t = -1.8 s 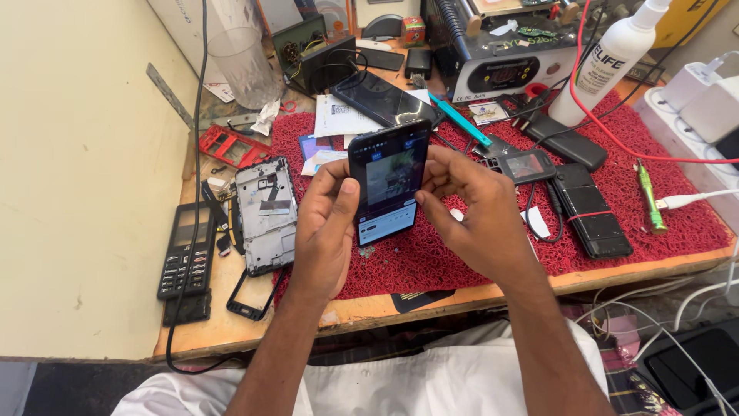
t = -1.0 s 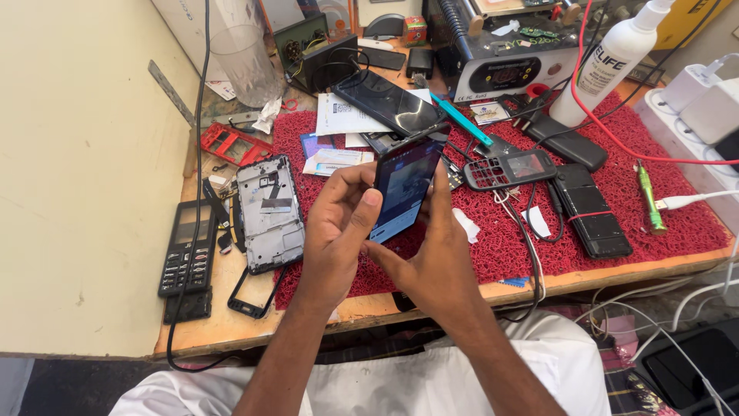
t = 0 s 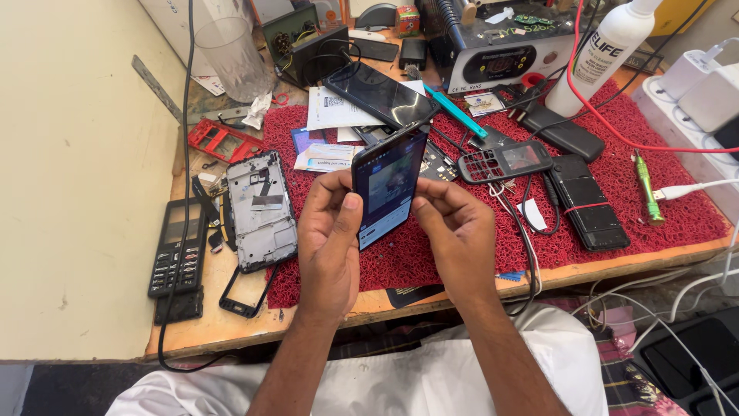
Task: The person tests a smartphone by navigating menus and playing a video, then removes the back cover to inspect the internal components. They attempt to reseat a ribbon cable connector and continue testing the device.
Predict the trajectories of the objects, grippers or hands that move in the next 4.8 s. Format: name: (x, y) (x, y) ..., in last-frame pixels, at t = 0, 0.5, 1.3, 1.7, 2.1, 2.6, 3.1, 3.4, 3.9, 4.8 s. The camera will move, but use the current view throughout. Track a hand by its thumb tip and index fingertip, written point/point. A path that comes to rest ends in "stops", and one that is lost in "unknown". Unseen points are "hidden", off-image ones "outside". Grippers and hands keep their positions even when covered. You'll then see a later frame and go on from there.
black smartphone with exposed back: (389, 185) (381, 186) (384, 188) (382, 182) (458, 192) (477, 200) (473, 203) (475, 201) (481, 202) (487, 202)
left hand: (351, 199)/(356, 181) (345, 206)/(318, 157) (349, 214)/(310, 157) (362, 204)/(315, 153) (473, 247)/(424, 199) (500, 264)/(472, 227) (505, 269)/(471, 235) (502, 272)/(476, 236) (505, 273)/(482, 236) (506, 268)/(483, 231)
right hand: (416, 200)/(407, 182) (415, 196)/(409, 182) (415, 201)/(409, 179) (359, 264)/(389, 173) (408, 261)/(424, 170) (473, 214)/(432, 173) unknown

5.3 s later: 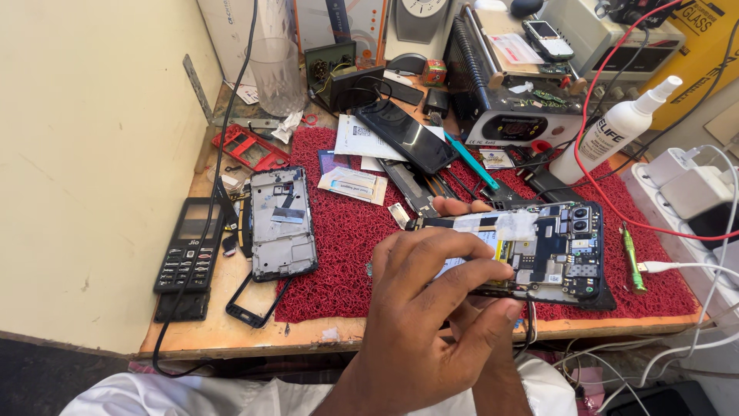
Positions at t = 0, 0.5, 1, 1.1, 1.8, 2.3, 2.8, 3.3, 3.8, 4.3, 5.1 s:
black smartphone with exposed back: (508, 252) (514, 258) (469, 219) (440, 219) (423, 215) (468, 241) (473, 241) (503, 269) (510, 275) stops
left hand: (516, 312)/(497, 279) (510, 311)/(505, 280) (439, 258)/(434, 232) (412, 240)/(410, 220) (394, 234)/(398, 213) (458, 276)/(454, 256) (426, 237)/(418, 203) (465, 309)/(485, 292) (494, 328)/(490, 308) (514, 341)/(494, 300) (505, 331)/(469, 267)
right hand: (511, 258)/(474, 209) (537, 258)/(491, 208) (422, 263)/(470, 200) (405, 262)/(458, 199) (394, 269)/(444, 208) (448, 322)/(446, 239) (425, 295)/(441, 240) (470, 270)/(478, 225) (488, 266)/(487, 222) (500, 264)/(491, 220) (512, 265)/(496, 219)

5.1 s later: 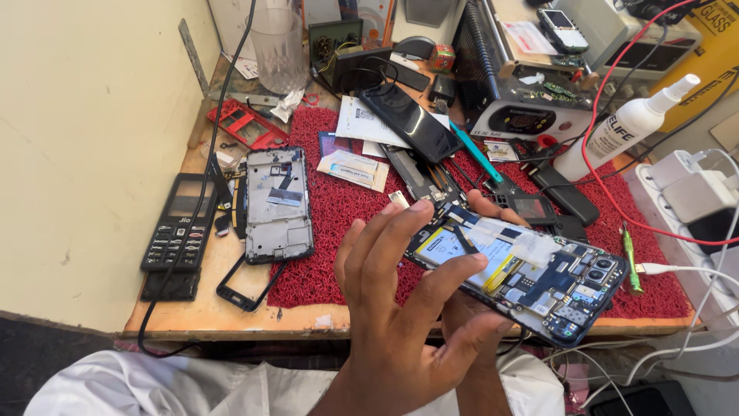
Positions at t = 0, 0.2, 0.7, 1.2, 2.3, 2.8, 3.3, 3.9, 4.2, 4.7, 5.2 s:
black smartphone with exposed back: (514, 267) (514, 268) (518, 268) (505, 270) (515, 266) (518, 266) (522, 271) (519, 274) (518, 273) (511, 272) (436, 219)
left hand: (504, 324)/(472, 257) (503, 324)/(472, 256) (506, 326)/(498, 284) (476, 319)/(484, 291) (462, 301)/(426, 222) (522, 331)/(514, 289) (525, 335)/(519, 303) (522, 342)/(512, 300) (519, 337)/(508, 296) (501, 332)/(499, 294) (404, 244)/(397, 225)
right hand: (512, 258)/(498, 211) (509, 261)/(496, 213) (522, 254)/(503, 208) (511, 268)/(502, 213) (443, 285)/(498, 212) unknown

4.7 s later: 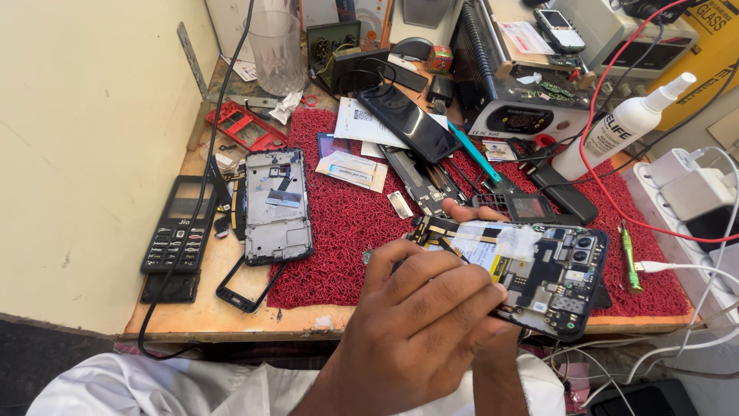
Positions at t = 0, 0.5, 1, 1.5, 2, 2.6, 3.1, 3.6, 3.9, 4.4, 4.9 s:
black smartphone with exposed back: (509, 270) (434, 218) (406, 212) (408, 213) (403, 214) (404, 215) (402, 217) stops
left hand: (500, 329)/(498, 292) (403, 244)/(395, 225) (367, 217)/(376, 201) (364, 213)/(379, 198) (360, 212)/(375, 193) (364, 214)/(372, 188) (365, 215)/(373, 190) (359, 220)/(371, 196) (368, 230)/(371, 196) (380, 229)/(373, 194) (395, 219)/(372, 195)

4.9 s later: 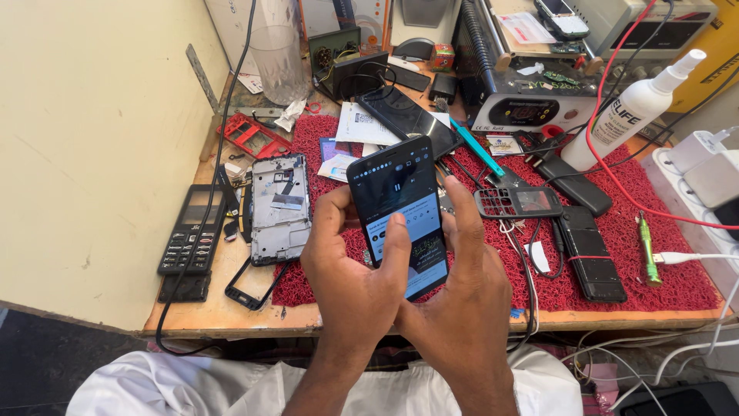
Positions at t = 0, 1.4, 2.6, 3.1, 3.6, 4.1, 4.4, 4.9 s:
black smartphone with exposed back: (400, 218) (401, 219) (401, 219) (401, 218) (402, 217) (406, 220) (443, 259) (413, 302)
left hand: (396, 218)/(372, 195) (383, 237)/(369, 195) (372, 233)/(375, 198) (367, 232)/(375, 196) (363, 231)/(373, 195) (357, 230)/(377, 193) (304, 193)/(369, 155) (322, 291)/(436, 230)
right hand: (375, 271)/(457, 177) (379, 274)/(445, 177) (369, 271)/(451, 177) (370, 270)/(458, 175) (370, 270)/(455, 176) (377, 280)/(460, 175) (522, 278)/(398, 239) (521, 281)/(416, 279)

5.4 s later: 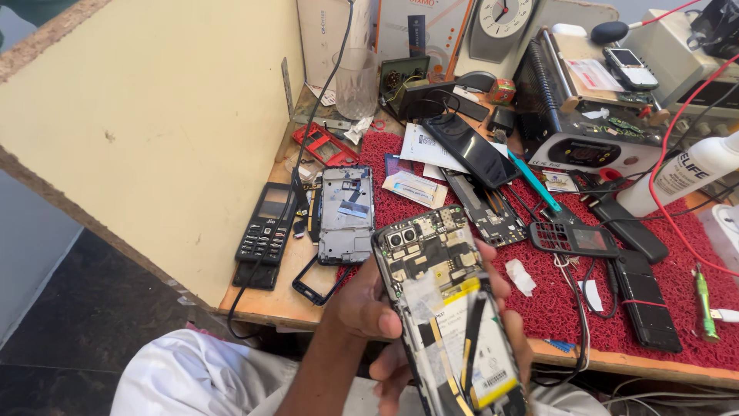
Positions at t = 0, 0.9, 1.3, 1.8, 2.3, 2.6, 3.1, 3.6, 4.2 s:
black smartphone with exposed back: (449, 318) (439, 360) (451, 374) (451, 377) (451, 383) (448, 377) (455, 384) (456, 395) (452, 386)
left hand: (397, 329)/(454, 249) outside/(452, 293) outside/(448, 308) (445, 413)/(454, 306) (446, 413)/(454, 315) (444, 403)/(448, 305) outside/(459, 318) outside/(463, 335) outside/(453, 322)
right hand: (469, 324)/(424, 304) (468, 347)/(479, 326) (476, 359)/(480, 339) (479, 365)/(479, 334) (475, 398)/(471, 348) (474, 388)/(470, 338) (476, 363)/(482, 333) (482, 377)/(483, 357) (475, 373)/(470, 348)

